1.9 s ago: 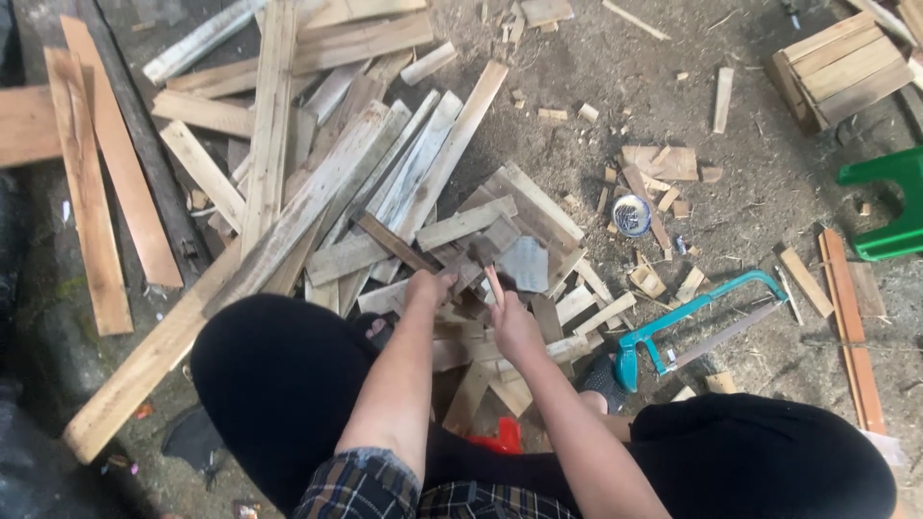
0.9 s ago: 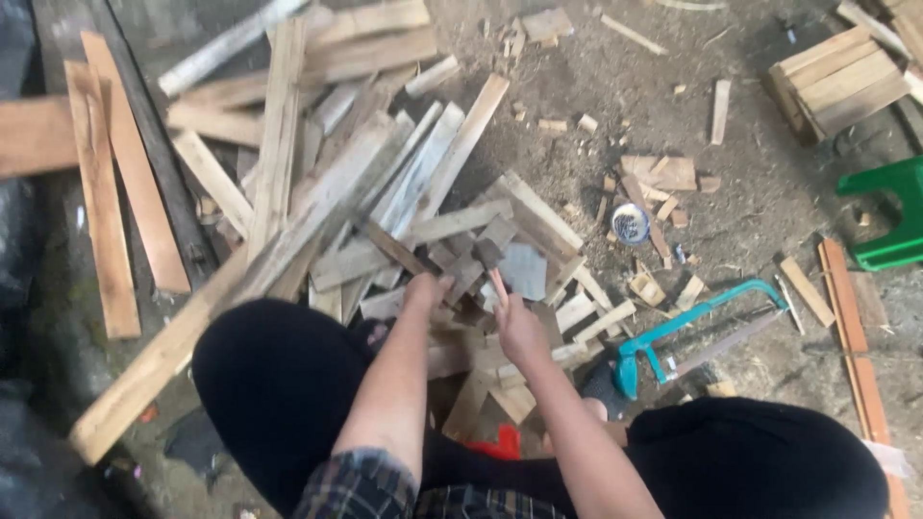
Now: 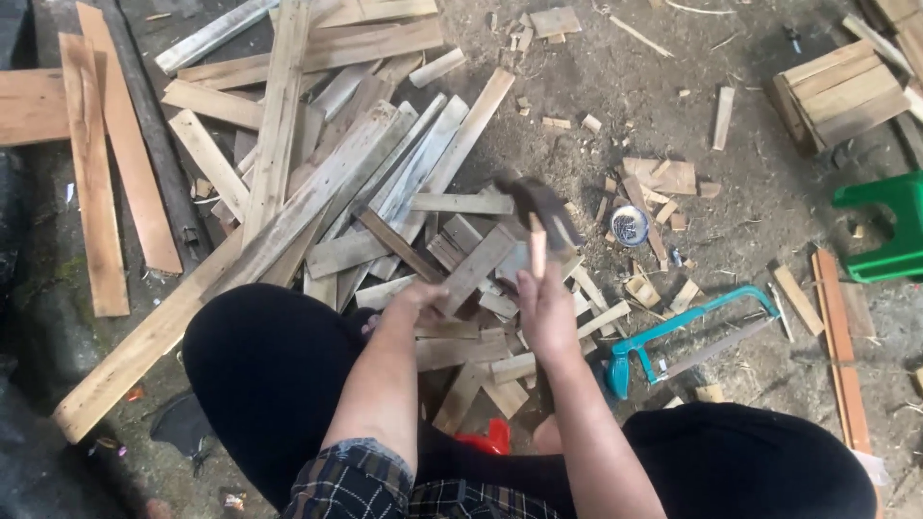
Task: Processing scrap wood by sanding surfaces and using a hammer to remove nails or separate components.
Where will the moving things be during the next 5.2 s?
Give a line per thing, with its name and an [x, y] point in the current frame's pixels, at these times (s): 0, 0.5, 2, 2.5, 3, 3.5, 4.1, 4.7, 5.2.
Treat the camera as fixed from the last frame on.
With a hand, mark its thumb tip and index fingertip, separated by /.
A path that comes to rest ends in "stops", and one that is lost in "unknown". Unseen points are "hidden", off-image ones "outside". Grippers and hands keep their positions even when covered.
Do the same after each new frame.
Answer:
claw hammer with black grip: [539, 271] [503, 290] [534, 326] [552, 296] [565, 277] [653, 246] [670, 305] [652, 292] [611, 270]
short grey-brown plank: [476, 268] [476, 260] [475, 248] [494, 206] [490, 196] [509, 207] [553, 250] [547, 260] [531, 258]
left hand: [448, 290]/[438, 296] [451, 284]/[434, 285] [462, 286]/[446, 265] [473, 222]/[495, 237] [462, 203]/[506, 224] [494, 224]/[503, 242] [533, 267]/[530, 281] [534, 274]/[529, 289] [524, 280]/[518, 292]
right hand: [515, 275]/[526, 278] [490, 302]/[503, 310] [529, 293]/[535, 297] [556, 261]/[547, 249] [595, 258]/[556, 254] [615, 267]/[638, 256] [688, 277]/[648, 294] [659, 265]/[625, 285] [582, 253]/[567, 261]

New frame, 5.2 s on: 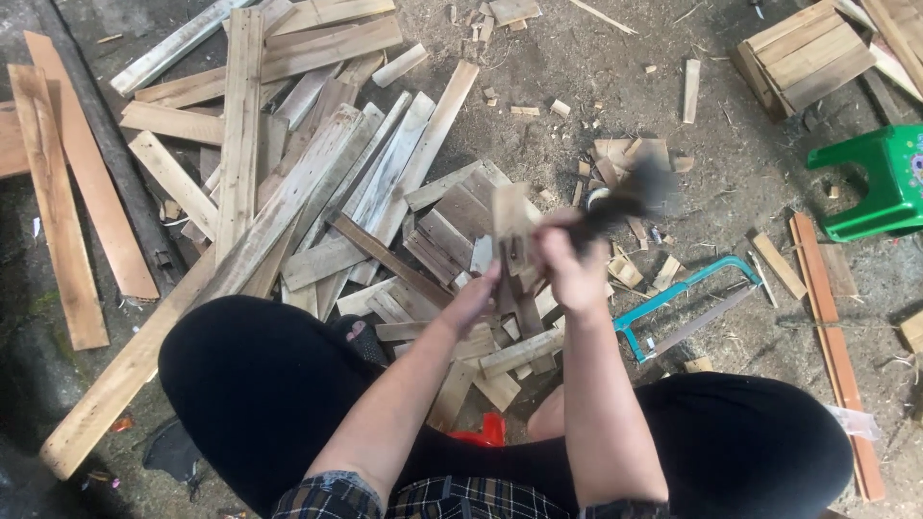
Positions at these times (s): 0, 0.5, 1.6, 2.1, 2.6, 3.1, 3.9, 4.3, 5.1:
claw hammer with black grip: [580, 238] [439, 215] [429, 206] [421, 202] [420, 200] [423, 209] [457, 212] [464, 208] [470, 231]
short grey-brown plank: [511, 238] [450, 247] [450, 247] [450, 247] [450, 247] [454, 245] stops
short weathered wood slat: [522, 353] [522, 353] [567, 296] [501, 280] [502, 265] stops
left hand: [504, 260]/[502, 274] [456, 216]/[443, 153] [352, 137]/[340, 145] [357, 137]/[347, 150] [370, 140]/[362, 154] [305, 152]/[370, 151] [421, 197]/[423, 202] [422, 218]/[418, 218] [420, 223]/[417, 222]
right hand: [550, 224]/[538, 234] [427, 240]/[441, 231] [564, 299]/[574, 293] [507, 263]/[514, 252] [528, 230]/[535, 208] [346, 210]/[348, 196] [371, 243]/[384, 240] [392, 250]/[403, 248] [408, 285]/[419, 284]

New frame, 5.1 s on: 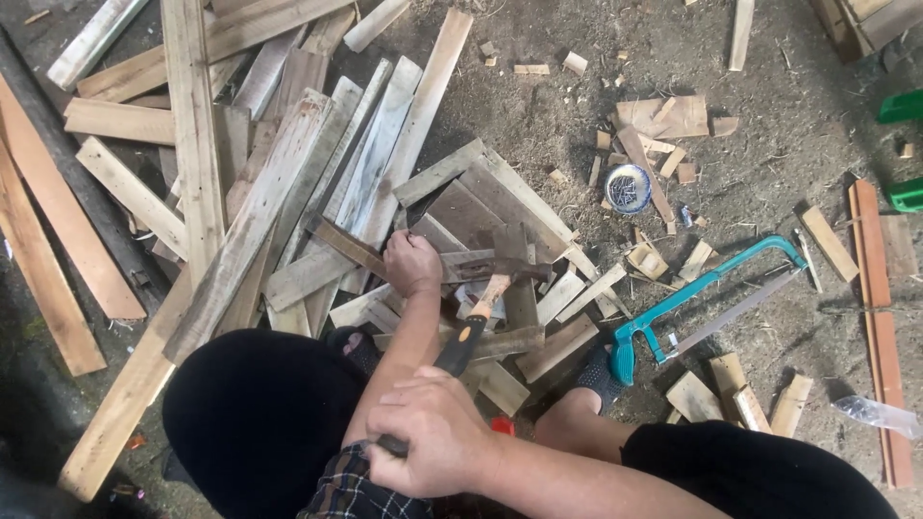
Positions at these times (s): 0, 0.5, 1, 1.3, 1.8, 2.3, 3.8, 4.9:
claw hammer with black grip: [461, 343] [472, 367] [520, 455] [638, 426] [728, 466] [696, 490] [752, 482] [666, 379]
short grey-brown plank: [461, 267] [461, 272] [475, 298] [475, 298] [475, 298] [475, 298] [463, 263] [318, 227]
left hand: [412, 240]/[409, 237] [414, 244]/[409, 239] [379, 230]/[375, 234] [468, 202]/[467, 209] [478, 346]/[478, 342] [459, 359]/[460, 345] [436, 301]/[426, 269] [410, 189]/[408, 172]
right hand: [376, 448]/[390, 446] [404, 486]/[416, 481] [597, 416]/[584, 415] outside outside outside [860, 488]/[832, 491] [765, 380]/[756, 407]

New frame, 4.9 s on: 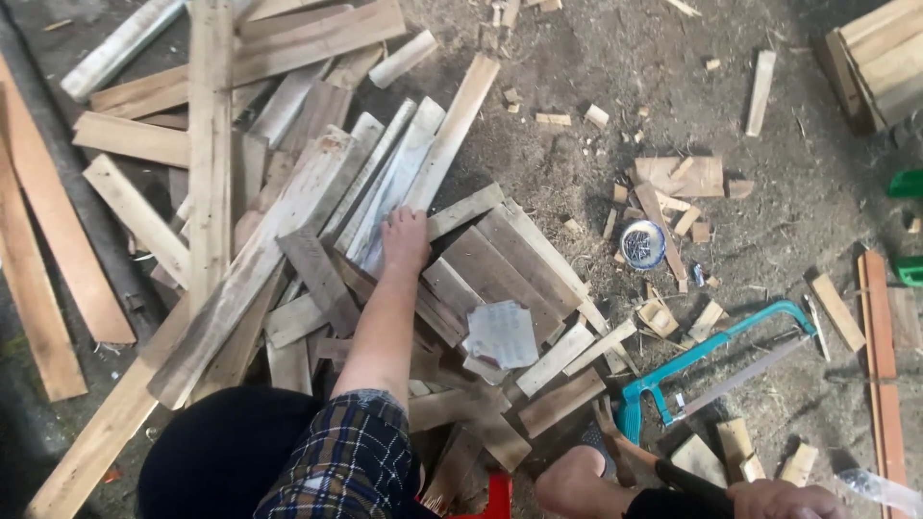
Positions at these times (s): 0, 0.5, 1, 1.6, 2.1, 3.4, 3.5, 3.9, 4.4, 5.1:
claw hammer with black grip: [681, 479] [701, 515] [679, 473] [702, 495] outside [581, 478] [580, 468] [516, 445] [523, 414] [521, 422]
short pale plank: [463, 211] [463, 211] [463, 211] [468, 194] [441, 275] [476, 292] [480, 289] [473, 296] [474, 301] [467, 303]
left hand: [418, 237]/[418, 220] [410, 238]/[416, 235] [428, 246]/[421, 245] [435, 208]/[434, 204] [438, 307]/[430, 296] [447, 323]/[439, 323] [447, 321]/[440, 322] [441, 328]/[436, 329] [440, 331]/[435, 327] [430, 333]/[434, 340]
right hand: [791, 498]/outside outside [799, 494]/outside outside outside outside/[631, 503] outside/[624, 470] [503, 457]/[509, 423] [522, 448]/[530, 406] [522, 452]/[531, 412]

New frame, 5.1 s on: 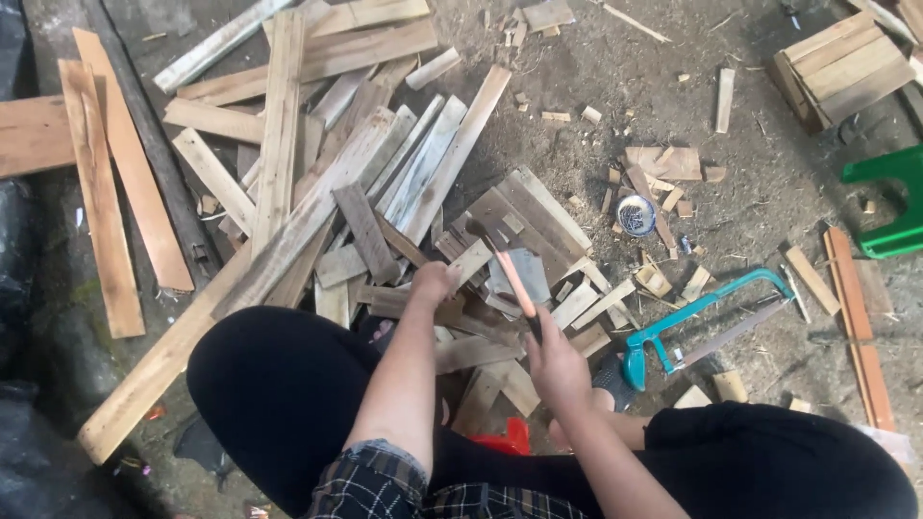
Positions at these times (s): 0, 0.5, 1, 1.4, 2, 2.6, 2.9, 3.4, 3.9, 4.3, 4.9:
claw hammer with black grip: [529, 314] [523, 311] [528, 305] [526, 309] [544, 318] [586, 289] [585, 298] [546, 323] [529, 340] [523, 336] [527, 344]
short pale plank: [480, 251] [481, 249] [477, 247] [477, 247] [480, 241] [507, 176] [523, 165] [484, 225] [474, 251] [466, 250] [474, 233]
left hand: [450, 273]/[453, 281] [451, 266]/[447, 267] [443, 274]/[441, 277] [444, 268]/[443, 274] [461, 283]/[448, 254] [500, 231]/[505, 216] [516, 223]/[516, 201] [467, 260]/[460, 232] [460, 267]/[450, 274] [461, 270]/[451, 273] [465, 264]/[459, 249]
right hand: [531, 337]/[537, 307] [526, 338]/[532, 314] [528, 338]/[533, 317] [524, 331]/[528, 316] [538, 329]/[554, 292] [578, 304]/[585, 264] [567, 309]/[585, 274] [566, 298]/[548, 304] [519, 329]/[524, 318] [513, 326]/[517, 322] [516, 331]/[518, 327]

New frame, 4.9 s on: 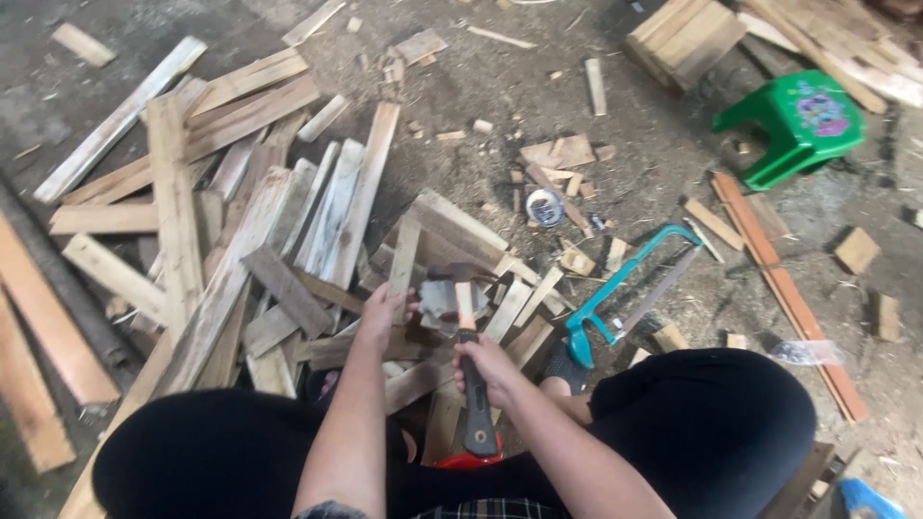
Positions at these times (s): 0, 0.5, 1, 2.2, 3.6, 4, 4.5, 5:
claw hammer with black grip: [470, 358] [474, 357] [472, 358] [481, 333] [459, 322] stops
short pale plank: [402, 264] [402, 271] [405, 254] [415, 262] [419, 273] stops
left hand: [400, 295]/[393, 283] [413, 304]/[398, 281] [410, 275]/[408, 271] [413, 300]/[392, 285] [406, 300]/[403, 309] [400, 309]/[399, 313] [401, 306]/[395, 316] [397, 306]/[391, 316]
right hand: [457, 348]/[458, 344] [460, 352]/[461, 346] [458, 352]/[461, 346] [467, 340]/[474, 333] [464, 346]/[461, 310] stops

